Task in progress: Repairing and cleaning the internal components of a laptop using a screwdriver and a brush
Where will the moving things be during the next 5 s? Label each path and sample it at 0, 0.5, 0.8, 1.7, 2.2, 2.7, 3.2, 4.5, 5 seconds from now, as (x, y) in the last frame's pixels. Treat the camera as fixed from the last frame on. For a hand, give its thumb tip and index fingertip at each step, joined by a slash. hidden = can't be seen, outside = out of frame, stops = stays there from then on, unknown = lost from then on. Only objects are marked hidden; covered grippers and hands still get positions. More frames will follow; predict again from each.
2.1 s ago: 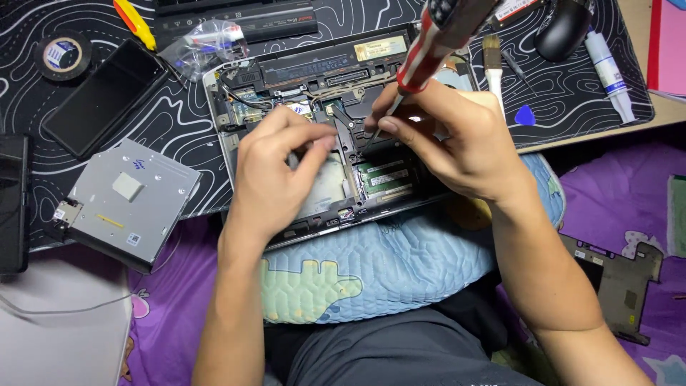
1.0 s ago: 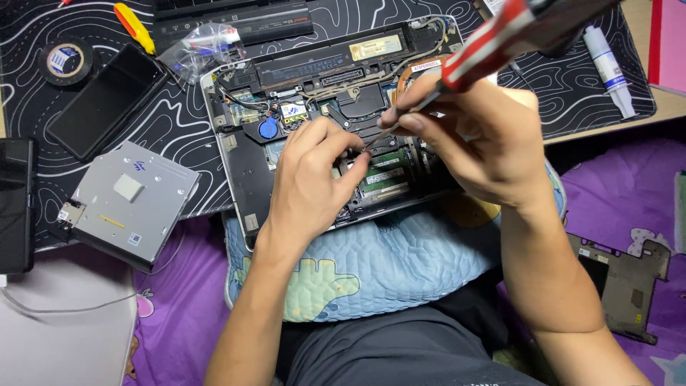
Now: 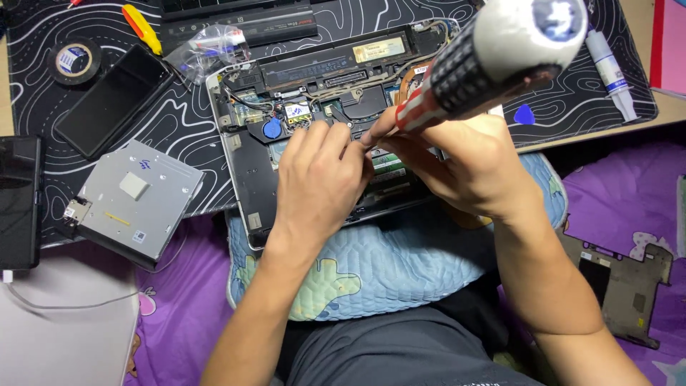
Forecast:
red and white flag-pattern screwdriver: (420, 107) (422, 94) (385, 80) (370, 53) (374, 61) (389, 51) (378, 56) outside outside
left hand: (358, 140)/(348, 161) (360, 152)/(347, 156) (356, 154)/(343, 158) (392, 45)/outside (406, 60)/outside (416, 63)/outside (444, 50)/outside outside/(418, 34) unknown
right hand: (384, 142)/(379, 125) (383, 135)/(380, 115) (371, 135)/(365, 118) (363, 135)/(358, 99) (363, 132)/(360, 107) (369, 132)/(369, 116) (363, 133)/(366, 114) (361, 131)/(379, 126) (362, 129)/(370, 122)

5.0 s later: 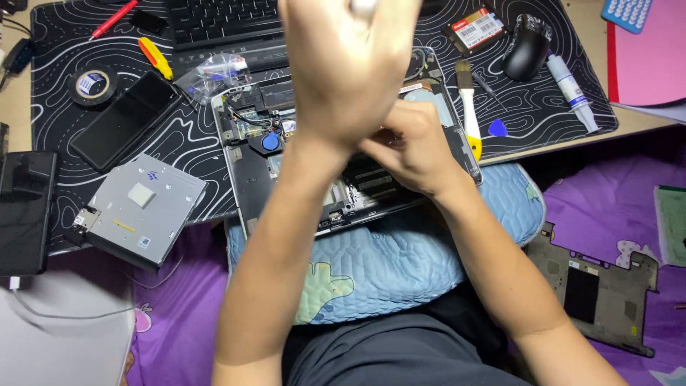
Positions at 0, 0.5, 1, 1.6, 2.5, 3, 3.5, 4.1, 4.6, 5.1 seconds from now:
red and white flag-pattern screwdriver: (363, 9) (363, 75) (533, 74) (526, 78) stops
black smartphone: (125, 120) (125, 120) (137, 104) (300, 102) (365, 108) (376, 108) (363, 121) (386, 132) (431, 142) (450, 140)
right hand: (352, 135)/(360, 129) (349, 129)/(355, 112) (534, 104)/(536, 105) (369, 177)/(386, 126) (378, 175)/(424, 118) (396, 172)/(434, 114) (398, 173)/(416, 103) (428, 171)/(463, 95) (486, 179)/(508, 131) (504, 179)/(509, 133)

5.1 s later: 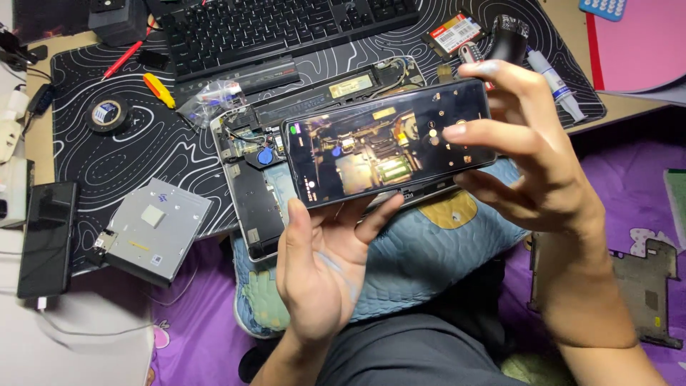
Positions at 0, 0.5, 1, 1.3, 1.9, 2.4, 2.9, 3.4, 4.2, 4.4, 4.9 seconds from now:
black smartphone: (388, 142) (387, 129) (384, 121) (384, 122) (385, 123) (380, 133) (303, 165) (287, 160) (284, 163) (284, 163) (279, 169)
left hand: (290, 204)/(345, 171) (293, 193)/(340, 154) (294, 183)/(337, 144) (295, 185)/(337, 149) (296, 184)/(337, 147) (296, 189)/(339, 154) (241, 211)/(273, 175) (226, 207)/(255, 171) (223, 212)/(261, 183) (220, 216)/(253, 180) (214, 226)/(245, 186)
right hand: (461, 173)/(456, 131) (461, 156)/(471, 104) (454, 147)/(456, 98) (455, 148)/(456, 99) (455, 151)/(471, 94) (447, 167)/(475, 74) (358, 183)/(344, 137) (338, 178)/(332, 169) (336, 177)/(327, 121) (337, 179)/(326, 137) (334, 181)/(319, 143)

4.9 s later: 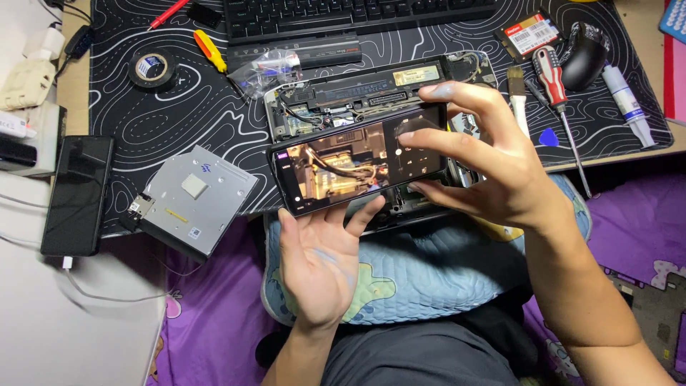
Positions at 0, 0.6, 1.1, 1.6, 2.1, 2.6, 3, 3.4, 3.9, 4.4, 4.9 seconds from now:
black smartphone: (359, 159) (359, 157) (362, 153) (363, 152) (364, 152) (382, 180) (339, 175) (159, 129) (162, 112) (191, 104) (191, 104)
left hand: (280, 212)/(319, 172) (280, 211)/(319, 169) (285, 201)/(321, 163) (285, 199)/(323, 164) (287, 198)/(324, 161) (311, 214)/(353, 181) (260, 210)/(310, 188) (65, 130)/(104, 149) (102, 103)/(113, 123) (419, 180)/(399, 145) (437, 177)/(406, 134)
right hand: (413, 180)/(410, 137) (421, 181)/(431, 136) (421, 175)/(430, 135) (419, 174)/(432, 129) (420, 174)/(435, 131) (394, 216)/(378, 132) (356, 215)/(332, 129) (459, 125)/(472, 119) (536, 145)/(539, 151) (571, 138)/(582, 113) (505, 167)/(508, 132)

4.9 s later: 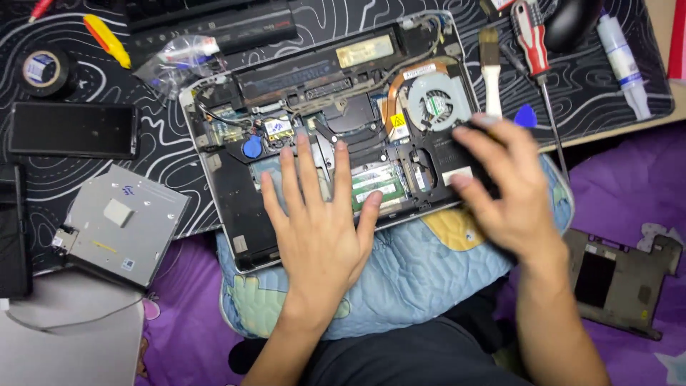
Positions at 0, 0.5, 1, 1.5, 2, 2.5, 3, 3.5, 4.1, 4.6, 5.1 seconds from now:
brush with white and yellow handle: (492, 88) (492, 88) (492, 88) (492, 88) (492, 88) (525, 60) (392, 231) (343, 110) (354, 60) (419, 81) (374, 78)
left hand: (379, 192)/(341, 142) (357, 152)/(311, 118) (348, 151)/(315, 121) (345, 142)/(313, 114) (332, 178)/(311, 183) (377, 227)/(338, 191) (342, 184)/(325, 195) (333, 207)/(292, 181) (336, 205)/(292, 180) (338, 207)/(295, 180) (350, 212)/(297, 181)
right hand: (459, 173)/(463, 131) (424, 170)/(429, 127) (427, 164)/(434, 127) (427, 161)/(434, 127) (574, 77)/(589, 115) (513, 77)/(539, 87) (401, 267)/(391, 216) (323, 115)/(328, 107) (324, 61)/(341, 77) (399, 63)/(404, 77) (345, 76)/(352, 88)

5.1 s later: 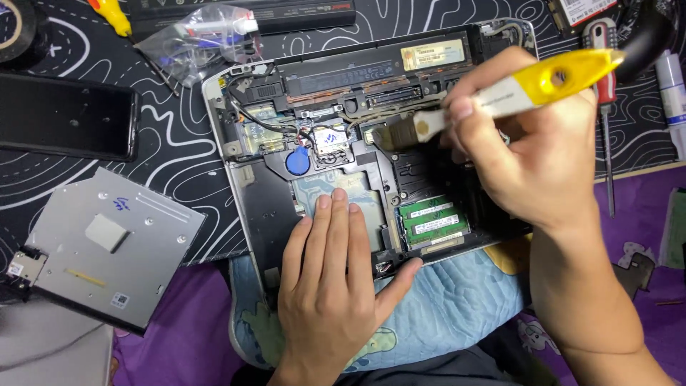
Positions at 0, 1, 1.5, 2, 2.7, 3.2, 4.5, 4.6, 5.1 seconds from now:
brush with white and yellow handle: (488, 103) (470, 150) (475, 159) (480, 188) (488, 176) (474, 187) (376, 165) (372, 152) (350, 139)
left hand: (422, 255)/(356, 212) (415, 255)/(355, 211) (359, 230)/(316, 187) (354, 219)/(311, 167) (364, 213)/(312, 172) (327, 204)/(308, 173) (319, 211)/(305, 175) (321, 212)/(306, 175) (334, 211)/(312, 175)
right hand: (455, 97)/(449, 109) (446, 145)/(442, 138) (453, 149)/(443, 150) (465, 180)/(453, 175) (493, 177)/(489, 161) (501, 196)/(498, 177) (371, 162)/(376, 147) (368, 154)/(377, 135) (334, 150)/(340, 124)

